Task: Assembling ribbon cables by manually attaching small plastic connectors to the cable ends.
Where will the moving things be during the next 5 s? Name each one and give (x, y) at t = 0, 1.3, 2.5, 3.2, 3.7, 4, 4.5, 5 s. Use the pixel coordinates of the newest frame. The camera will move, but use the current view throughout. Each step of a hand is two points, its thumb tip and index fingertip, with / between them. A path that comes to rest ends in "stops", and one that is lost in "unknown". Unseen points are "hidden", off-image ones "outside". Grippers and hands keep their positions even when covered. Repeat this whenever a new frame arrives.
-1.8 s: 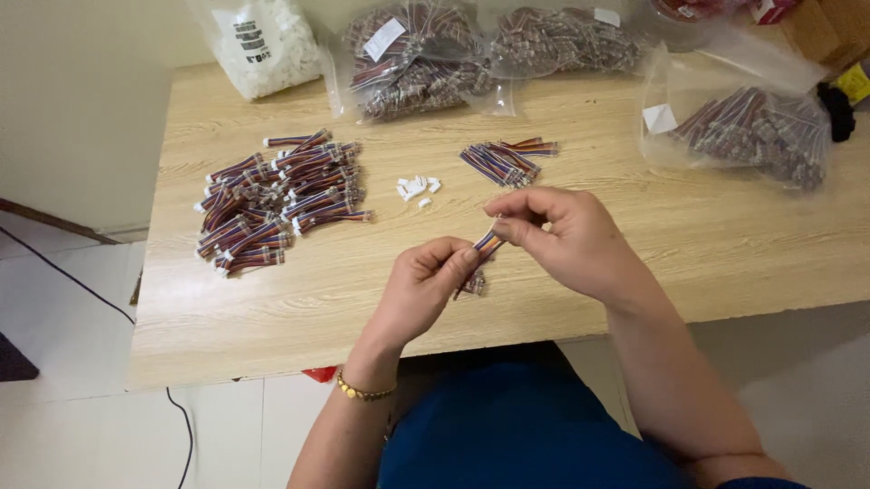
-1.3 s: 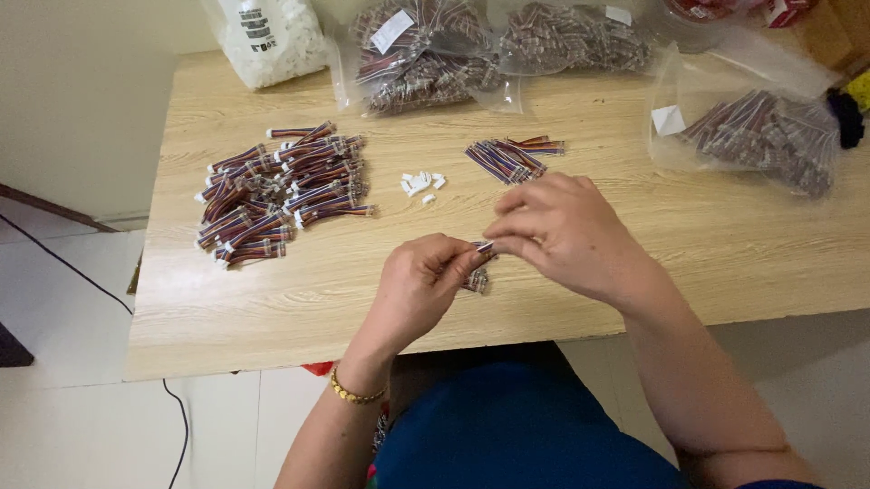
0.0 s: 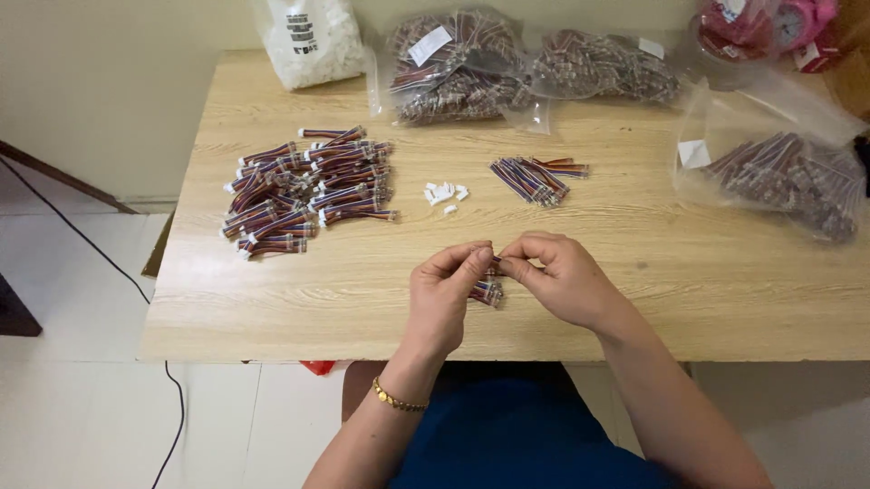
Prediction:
multicolored ribbon cable: (496, 258) (487, 258) (493, 261) (484, 259) (486, 249) (482, 250) (488, 227) (484, 227)
left hand: (487, 252)/(487, 245) (442, 246)/(471, 243) (486, 261)/(487, 254) (471, 254)/(478, 254) (464, 254)/(480, 235) (459, 258)/(476, 243) (447, 208)/(450, 201) (455, 223)/(447, 210)
right hand: (500, 262)/(498, 269) (493, 264)/(492, 271) (495, 260)/(495, 273) (490, 263)/(491, 272) (486, 252)/(484, 262) (484, 256)/(484, 263) (488, 231)/(487, 238) (485, 236)/(487, 242)

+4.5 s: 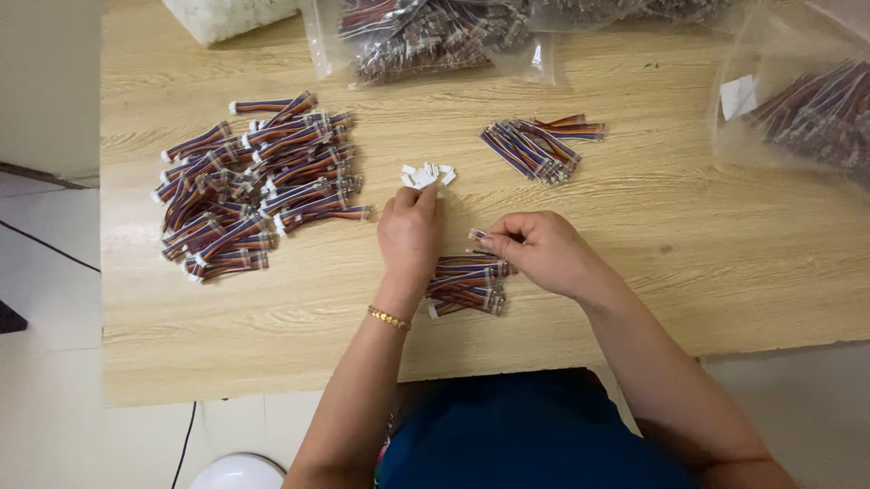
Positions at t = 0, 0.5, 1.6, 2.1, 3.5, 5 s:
multicolored ribbon cable: (485, 238) (480, 242) (481, 329) (483, 330) (482, 331) (483, 320)
small white plastic connector: (438, 211) (440, 218) (460, 310) (465, 316) (461, 311) (462, 306)
left hand: (432, 197)/(434, 188) (443, 226)/(432, 208) (448, 317)/(456, 284) (452, 321)/(463, 288) (457, 318)/(459, 290) (457, 312)/(458, 287)
right hand: (486, 244)/(485, 251) (483, 255)/(486, 260) (484, 340)/(484, 346) (489, 338)/(492, 347) (492, 339)/(500, 348) (491, 332)/(491, 332)

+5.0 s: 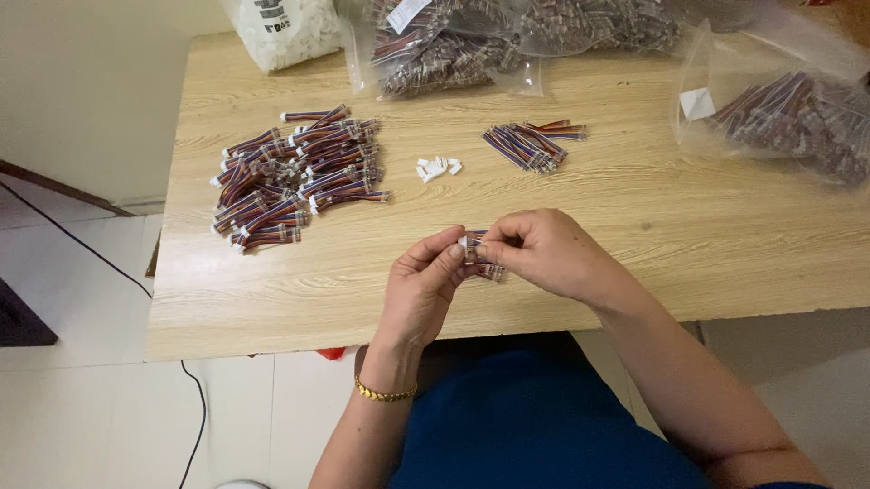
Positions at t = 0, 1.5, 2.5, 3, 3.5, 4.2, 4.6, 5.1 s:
left hand: (460, 249)/(461, 230) (459, 251)/(460, 232) (462, 245)/(464, 228) (466, 247)/(466, 230) (461, 245)/(461, 228) (466, 250)/(468, 233) (474, 252)/(471, 229) (473, 249)/(478, 237)

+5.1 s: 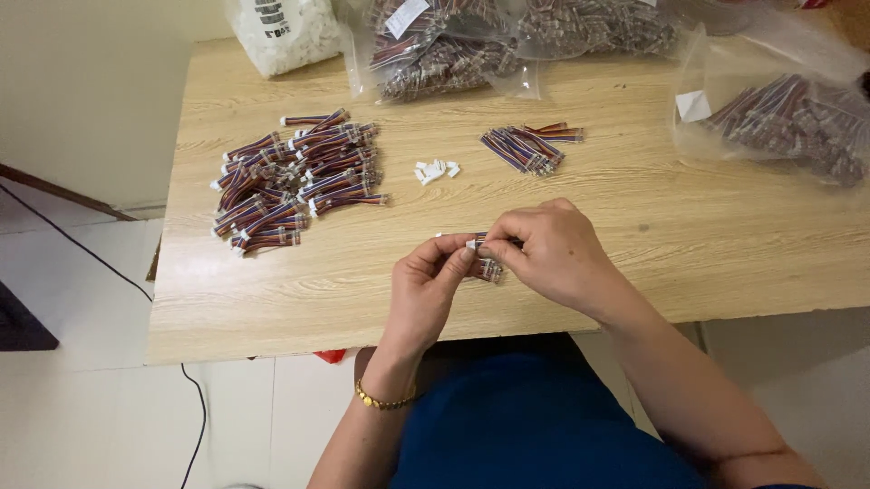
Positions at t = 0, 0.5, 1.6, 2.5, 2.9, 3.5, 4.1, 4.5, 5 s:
multicolored ribbon cable: (484, 247) (501, 252) (532, 310) (523, 318) (515, 312) (516, 315) (521, 315) (511, 300) (494, 270)
small white plastic connector: (472, 244) (479, 246) (513, 296) (512, 312) (503, 306) (502, 311) (503, 310) (503, 296) (483, 267)
left hand: (472, 250)/(476, 238) (481, 249)/(487, 238) (508, 304)/(510, 285) (512, 316)/(511, 303) (500, 311)/(501, 296) (498, 313)/(500, 298) (500, 308)/(503, 298) (496, 297)/(500, 286) (477, 266)/(481, 255)
right hand: (488, 243)/(493, 249) (495, 261)/(498, 264) (536, 314)/(537, 318) (527, 318)/(527, 324) (518, 312)/(518, 318) (521, 318)/(523, 323) (520, 323)/(522, 328) (514, 302)/(522, 315) (503, 279)/(506, 288)

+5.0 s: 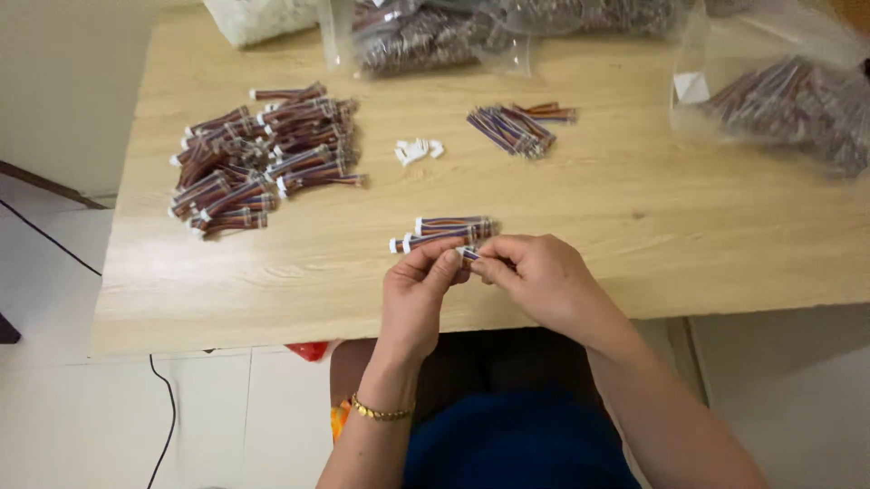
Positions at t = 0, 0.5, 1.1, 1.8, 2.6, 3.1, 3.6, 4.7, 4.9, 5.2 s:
multicolored ribbon cable: (472, 255) (483, 231) (476, 233) (472, 248) (466, 266) (470, 265) stops
small white plastic connector: (459, 251) (462, 217) (456, 221) (456, 242) (446, 259) (452, 265) (455, 265) stops
left hand: (454, 252)/(459, 240) (469, 237)/(474, 232) (461, 234)/(468, 236) (470, 255)/(468, 248) (442, 250)/(452, 246) (446, 256)/(457, 250) (449, 259)/(460, 252) (453, 256)/(467, 251) stops
right hand: (480, 264)/(484, 274) (495, 240)/(494, 251) (493, 245)/(492, 251) (478, 257)/(479, 262) (468, 310)/(473, 319) (481, 277)/(488, 286) (482, 277)/(486, 287) (483, 278)/(493, 290) (484, 276)/(492, 287) (483, 272)/(488, 282)

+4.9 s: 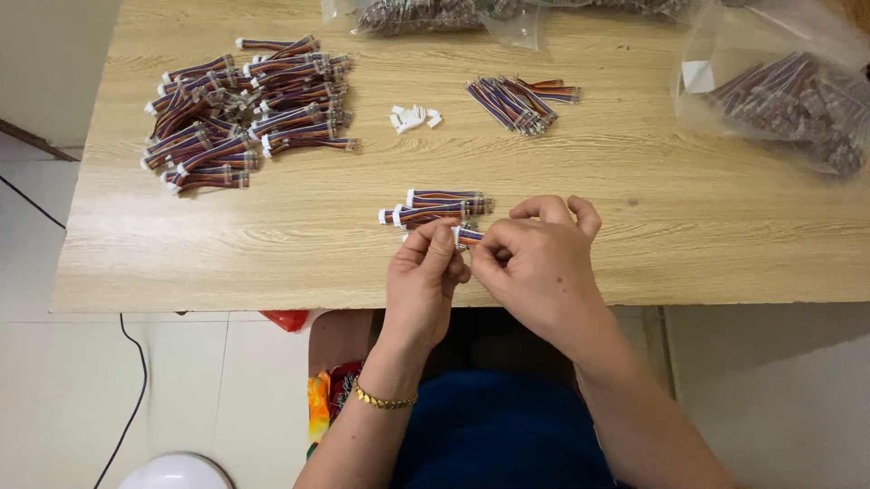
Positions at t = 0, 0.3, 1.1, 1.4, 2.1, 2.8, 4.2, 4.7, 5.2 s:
multicolored ribbon cable: (470, 239) (467, 235) (468, 231) (466, 230) (464, 216) (447, 202) (437, 215) stops
small white plastic connector: (455, 236) (452, 233) (455, 230) (454, 230) (452, 218) (428, 201) (400, 212) stops
multicolored ribbon cable: hidden hidden hidden hidden hidden hidden (577, 79) (520, 200) (519, 219)
left hand: (447, 228)/(457, 222) (445, 225)/(453, 218) (448, 225)/(455, 216) (446, 224)/(452, 215) (444, 210)/(451, 202) (427, 201)/(431, 191) (398, 211)/(391, 189) (505, 218)/(508, 194) (501, 224)/(526, 234)
right hand: (478, 251)/(484, 263) (477, 247)/(481, 257) (474, 241)/(478, 248) (474, 238)/(478, 244) (472, 221)/(475, 228) (452, 210)/(451, 208) (612, 89)/(606, 89) (533, 200)/(534, 174) (544, 191)/(529, 181)

